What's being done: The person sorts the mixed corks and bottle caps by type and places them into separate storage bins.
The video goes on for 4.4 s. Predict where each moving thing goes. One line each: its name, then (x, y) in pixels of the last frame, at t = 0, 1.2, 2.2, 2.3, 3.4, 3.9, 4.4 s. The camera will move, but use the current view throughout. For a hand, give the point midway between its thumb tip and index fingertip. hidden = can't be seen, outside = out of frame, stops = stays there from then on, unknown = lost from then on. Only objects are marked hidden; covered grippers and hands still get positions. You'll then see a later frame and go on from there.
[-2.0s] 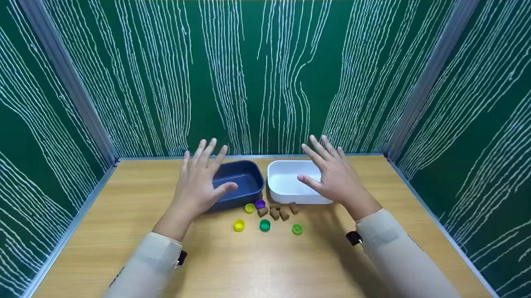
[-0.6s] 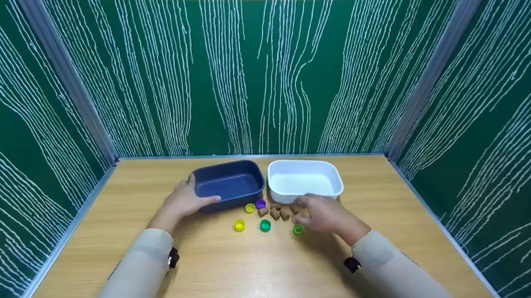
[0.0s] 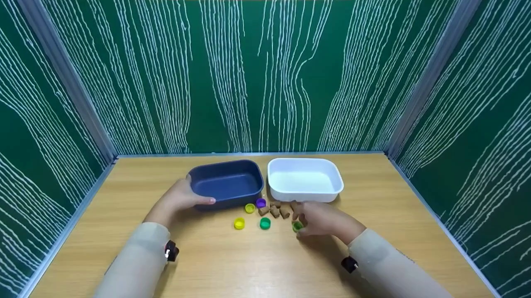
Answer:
light green bottle cap: (297, 225) hidden hidden hidden (308, 169) (316, 172) hidden
right hand: (307, 228) (312, 223) (308, 222) (309, 222) (316, 170) (328, 171) (329, 175)

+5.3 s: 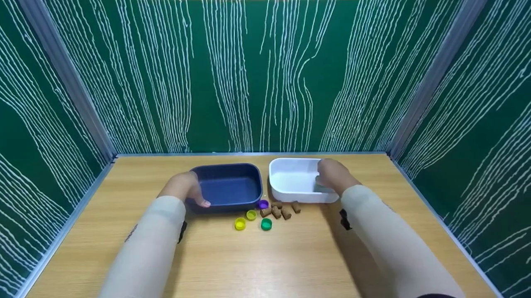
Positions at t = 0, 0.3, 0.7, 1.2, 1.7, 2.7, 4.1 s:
right hand: (329, 175) (320, 172) (299, 181) (280, 201) (273, 219) stops

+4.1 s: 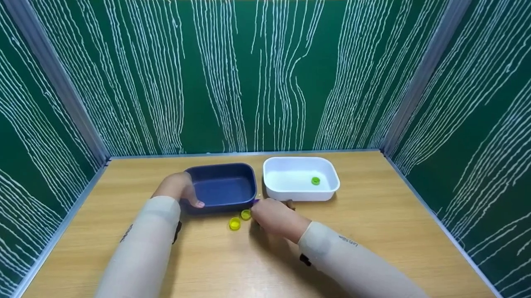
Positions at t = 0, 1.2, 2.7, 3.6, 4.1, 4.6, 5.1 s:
dark green bottle cap: hidden (260, 216) (303, 175) (304, 180) stops
right hand: (269, 220) (272, 216) (313, 175) (313, 176) (297, 171) (272, 183) (251, 214)

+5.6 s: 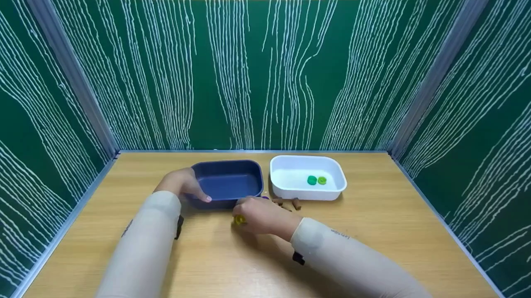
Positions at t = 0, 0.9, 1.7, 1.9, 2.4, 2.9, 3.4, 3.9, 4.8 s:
yellow bottle cap: (239, 219) (238, 221) (237, 221) (238, 222) (249, 207) (291, 175) (318, 177) (316, 183) (318, 184)
right hand: (247, 220) (249, 221) (248, 221) (249, 221) (259, 208) (301, 175) (327, 176) (327, 182) (323, 175)

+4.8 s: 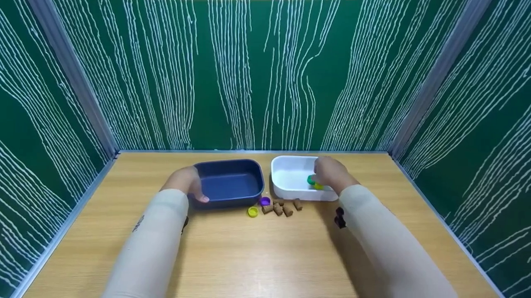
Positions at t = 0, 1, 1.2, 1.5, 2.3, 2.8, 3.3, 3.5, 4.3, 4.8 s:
yellow bottle cap: (252, 212) (252, 212) (252, 212) (252, 212) (250, 215) (249, 216) (249, 218) (248, 218) (263, 207) (285, 184)
right hand: (323, 176) (278, 192) (270, 201) (264, 208) (262, 216) (260, 216) (261, 216) (260, 217) (272, 210) (292, 184)

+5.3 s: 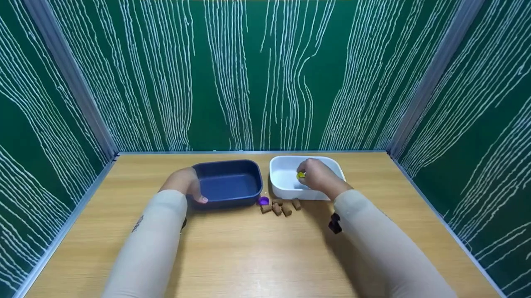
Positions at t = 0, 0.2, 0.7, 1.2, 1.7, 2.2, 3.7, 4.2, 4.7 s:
yellow bottle cap: (300, 175) (304, 178) (307, 181) stops
right hand: (309, 175) (314, 178) (317, 180) (317, 179) (305, 174) (292, 184) (289, 208) stops

